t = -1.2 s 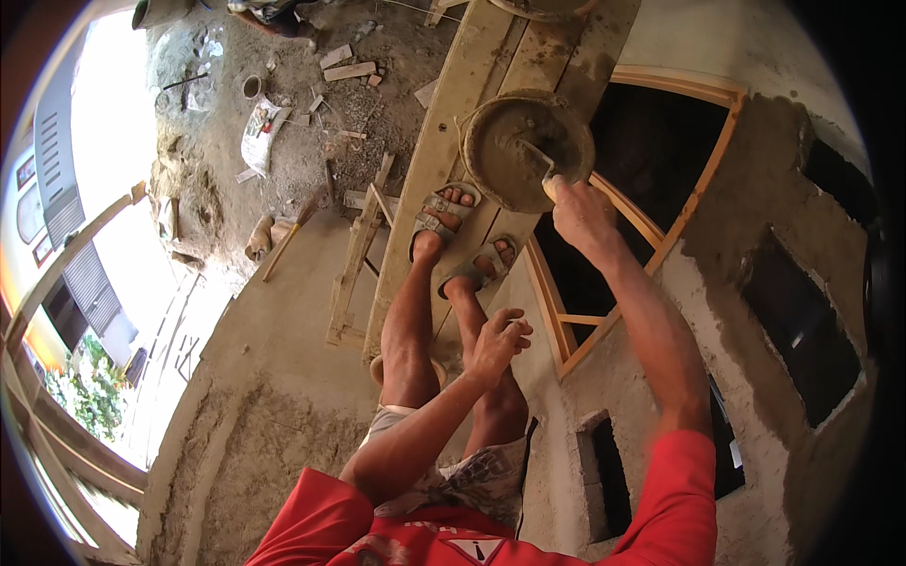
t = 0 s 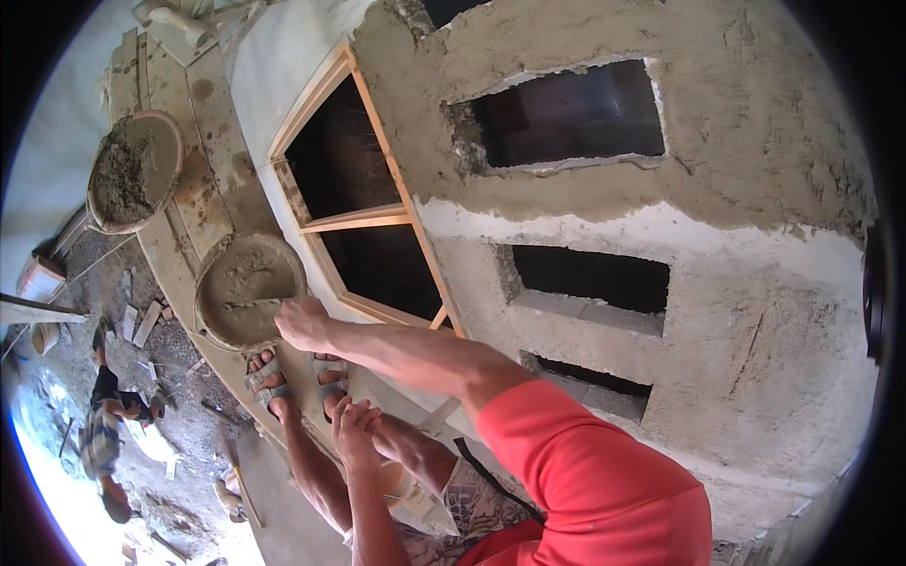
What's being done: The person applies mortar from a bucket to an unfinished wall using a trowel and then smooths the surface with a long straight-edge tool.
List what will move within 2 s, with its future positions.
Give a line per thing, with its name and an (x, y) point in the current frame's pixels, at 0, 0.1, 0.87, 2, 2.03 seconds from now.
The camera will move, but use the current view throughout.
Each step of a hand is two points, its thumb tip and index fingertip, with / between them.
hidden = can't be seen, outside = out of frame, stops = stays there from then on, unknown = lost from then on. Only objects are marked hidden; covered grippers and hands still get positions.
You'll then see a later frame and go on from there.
metal trowel with wooden handle: (256, 303) (247, 304) (314, 301) (399, 258) (433, 250)
left hand: (346, 408)/(350, 397) (346, 409)/(349, 398) (352, 406)/(355, 395) (323, 364)/(325, 351) (324, 358)/(326, 344)
right hand: (294, 329)/(296, 326) (290, 328)/(292, 328) (343, 302)/(355, 294) (443, 316)/(456, 289) (482, 313)/(497, 287)

